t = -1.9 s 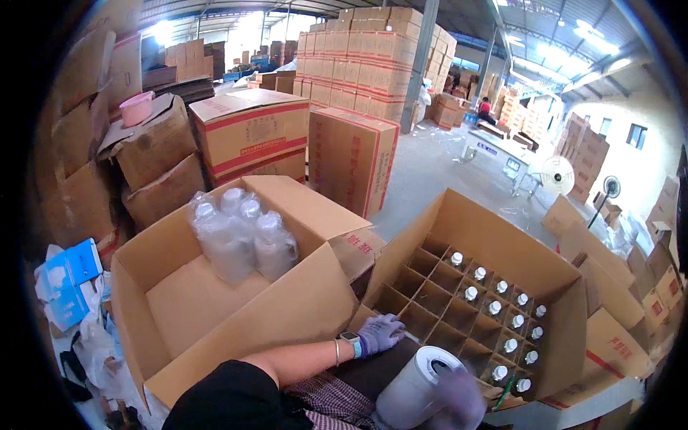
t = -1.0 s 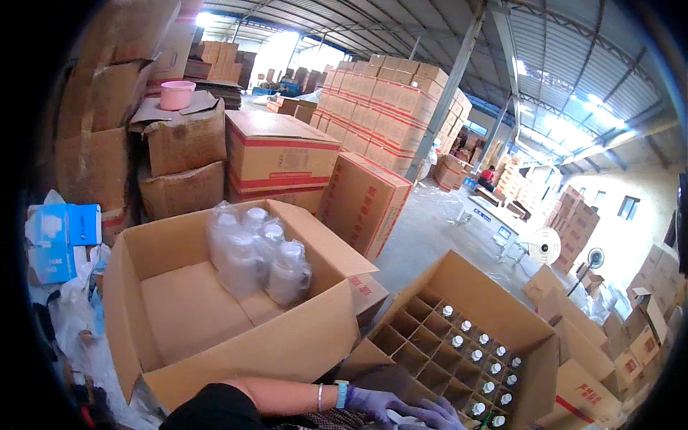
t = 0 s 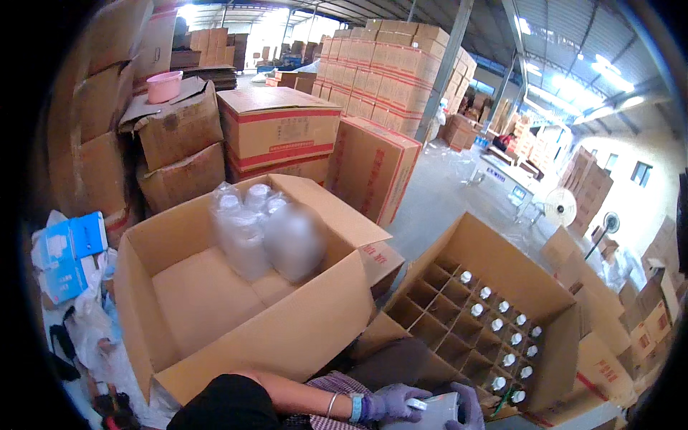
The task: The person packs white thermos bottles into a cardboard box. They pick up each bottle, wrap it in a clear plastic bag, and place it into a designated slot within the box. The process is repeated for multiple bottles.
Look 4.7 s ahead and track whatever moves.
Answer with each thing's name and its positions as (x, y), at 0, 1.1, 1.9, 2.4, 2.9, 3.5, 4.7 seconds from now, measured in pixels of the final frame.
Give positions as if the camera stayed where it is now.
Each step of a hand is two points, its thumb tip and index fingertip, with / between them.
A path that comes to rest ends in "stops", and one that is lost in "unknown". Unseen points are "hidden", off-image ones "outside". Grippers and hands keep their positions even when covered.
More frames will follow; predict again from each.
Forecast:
white thermos bottle: (430, 415) (429, 399) (439, 390) (439, 390) (439, 390) (439, 390) (460, 385)
clear plastic bag: (295, 241) (295, 241) (476, 248) (496, 297) (458, 324) (461, 338) (455, 365)
left hand: (415, 421)/(431, 396) (344, 284)/(339, 260) (456, 143)/(496, 157) (489, 329)/(482, 287) (435, 290)/(447, 292) (452, 318)/(450, 311) (440, 360)/(440, 366)
right hand: (443, 425)/(455, 385) (478, 388)/(473, 381) (437, 371)/(477, 326) (490, 339)/(487, 325) (502, 342)/(507, 325) (484, 364)/(489, 359) outside/(447, 419)

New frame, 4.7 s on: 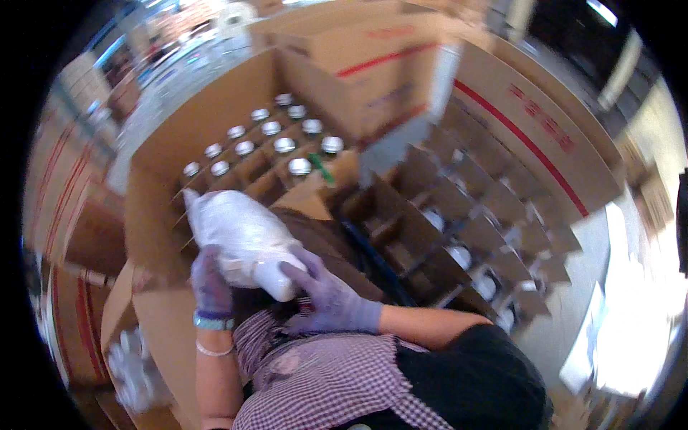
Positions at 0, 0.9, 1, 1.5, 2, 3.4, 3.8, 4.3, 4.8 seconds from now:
white thermos bottle: (245, 242) (416, 171) (418, 169) hidden hidden hidden hidden hidden hidden
white thermos bottle: (130, 338) (130, 338) (130, 338) (149, 335) (135, 342) (193, 273) (214, 253) (234, 258) (234, 310)
clear plastic bag: (234, 231) (407, 162) (410, 165) hidden hidden hidden hidden hidden hidden
white thermos cup lid: (115, 335) (115, 335) (115, 335) (130, 336) (111, 337) (291, 154) stops
white round thermos base: hidden hidden hidden hidden hidden hidden (166, 290) (163, 305) (192, 252)
left hand: (222, 247)/(231, 248) (187, 299)/(182, 287) (146, 346)/(142, 340) (145, 341)/(126, 345) (123, 329)/(104, 335) (164, 310)/(174, 292) (182, 312)/(181, 297) (210, 319)/(196, 308) (205, 289)/(210, 280)
right hand: (296, 317)/(287, 267) (425, 170)/(431, 155) (439, 167)/(445, 149) (420, 179)/(424, 163) (391, 154)/(385, 142) (282, 163)/(283, 144) (250, 198)/(250, 214) (262, 210)/(260, 214) (258, 327)/(223, 334)

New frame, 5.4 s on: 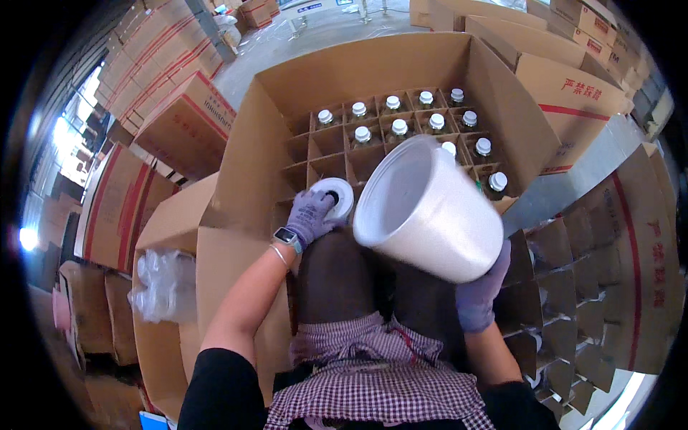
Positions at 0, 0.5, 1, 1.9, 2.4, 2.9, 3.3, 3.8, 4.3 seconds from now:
white thermos bottle: (432, 213) (381, 293) (446, 230) (411, 267) (321, 325) (312, 333) (339, 264) (296, 258) (333, 260)
silver glass thermos liner: (362, 135) (366, 141) (304, 144) (341, 310) (369, 338) (344, 327) (423, 246) (340, 227) hidden
left hand: (338, 224)/(330, 205) (373, 147)/(359, 134) (315, 168)/(285, 96) (347, 316)/(333, 280) (342, 331)/(337, 283) (311, 322)/(318, 295) (298, 304)/(295, 275) (235, 295)/(254, 270) (298, 343)/(293, 318)
right hand: (478, 248)/(491, 225) (457, 273)/(459, 249) (497, 238)/(496, 219) (452, 248)/(445, 243) (343, 387)/(347, 322) (322, 390)/(317, 328) (390, 274)/(405, 223) (442, 181)/(436, 143) (372, 281)/(352, 243)

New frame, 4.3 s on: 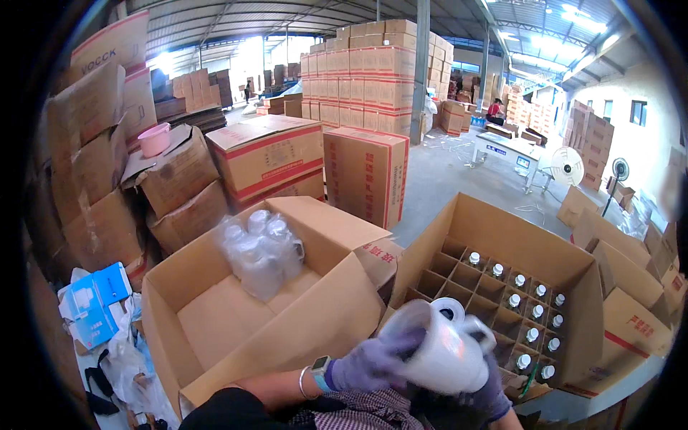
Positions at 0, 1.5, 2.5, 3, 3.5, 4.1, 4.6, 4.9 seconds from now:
white thermos bottle: (439, 349) (434, 393) (434, 393) (434, 393) (434, 393) (446, 377) (446, 376) (444, 382)
white round thermos base: (447, 313) (465, 305) (498, 343) (499, 350) (488, 360) (467, 340) (473, 367) (467, 346)
left hand: (399, 379)/(402, 363) (469, 316)/(468, 310) (481, 377)/(498, 340) (488, 380)/(503, 341) (463, 390)/(487, 370) (461, 340)/(466, 341) (473, 380)/(482, 365) (444, 341)/(450, 338)
right hand: (459, 375)/(461, 347) (486, 357)/(499, 336) (502, 356)/(510, 331) (506, 352)/(502, 329) (509, 347)/(506, 334) (482, 348)/(474, 344) (487, 356)/(470, 362) (475, 364)/(469, 356)

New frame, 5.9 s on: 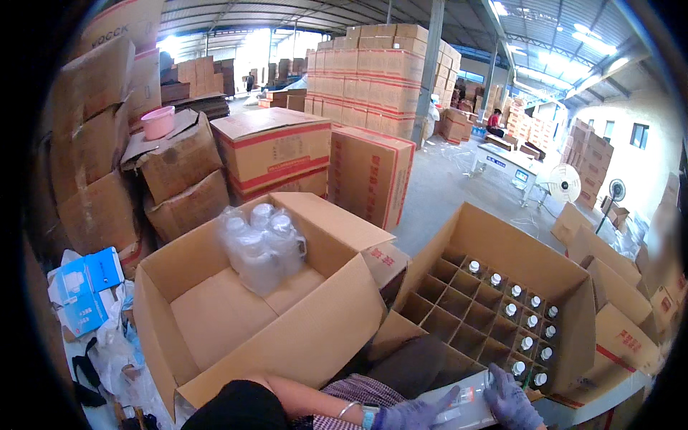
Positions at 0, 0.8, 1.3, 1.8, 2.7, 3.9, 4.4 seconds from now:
white thermos bottle: (457, 406) (454, 403) (445, 408) (431, 416) (434, 407) (449, 384) (443, 385)
clear plastic bag: (257, 261) (257, 261) (257, 261) (257, 261) (257, 261) (296, 206) (503, 207)
white round thermos base: (492, 393) (492, 394) (483, 401) (459, 414) (462, 401) (470, 352) hidden
left hand: outside/(459, 391) (448, 429)/(461, 391) (433, 409)/(446, 386) (416, 403)/(440, 386) (411, 411)/(432, 381) (279, 188)/(282, 189) (447, 133)/(481, 133)
right hand: (479, 397)/(486, 369) (480, 379)/(480, 364) (475, 412)/(483, 371) (468, 421)/(467, 403) (467, 416)/(467, 391) (488, 360)/(489, 351) (465, 284)/(493, 261)

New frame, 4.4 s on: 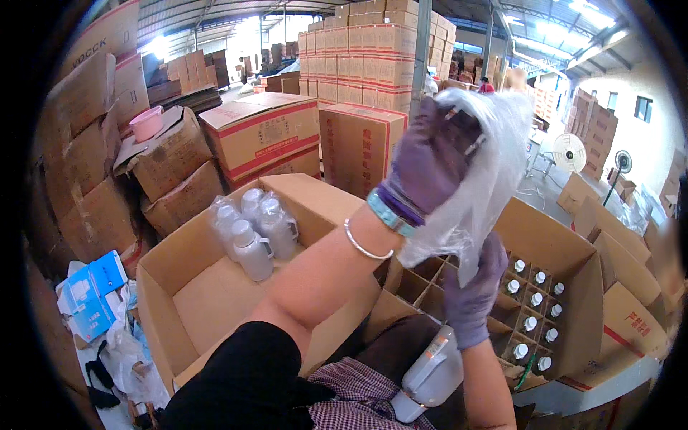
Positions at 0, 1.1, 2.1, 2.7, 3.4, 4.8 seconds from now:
white thermos bottle: (433, 372) (433, 372) (452, 360) (511, 426) hidden hidden
white thermos bottle: (253, 255) (253, 255) (253, 255) (253, 255) (253, 255) (413, 351)
clear plastic bag: (482, 177) (472, 257) (465, 350) (512, 420) hidden hidden
white thermos cup lid: (405, 406) (405, 406) (431, 402) outside hidden hidden
white thermos cup lid: (242, 231) (242, 231) (242, 231) (242, 231) (242, 231) (452, 396)
left hand: (406, 97)/(447, 95) (438, 247)/(451, 237) (441, 363)/(448, 349) (443, 423)/(463, 412) (230, 233)/(212, 223) (377, 322)/(377, 314)
right hand: (448, 263)/(477, 238) (476, 280)/(502, 254) (403, 424)/(446, 402) outside (483, 416)/(502, 410) (448, 401)/(475, 370)

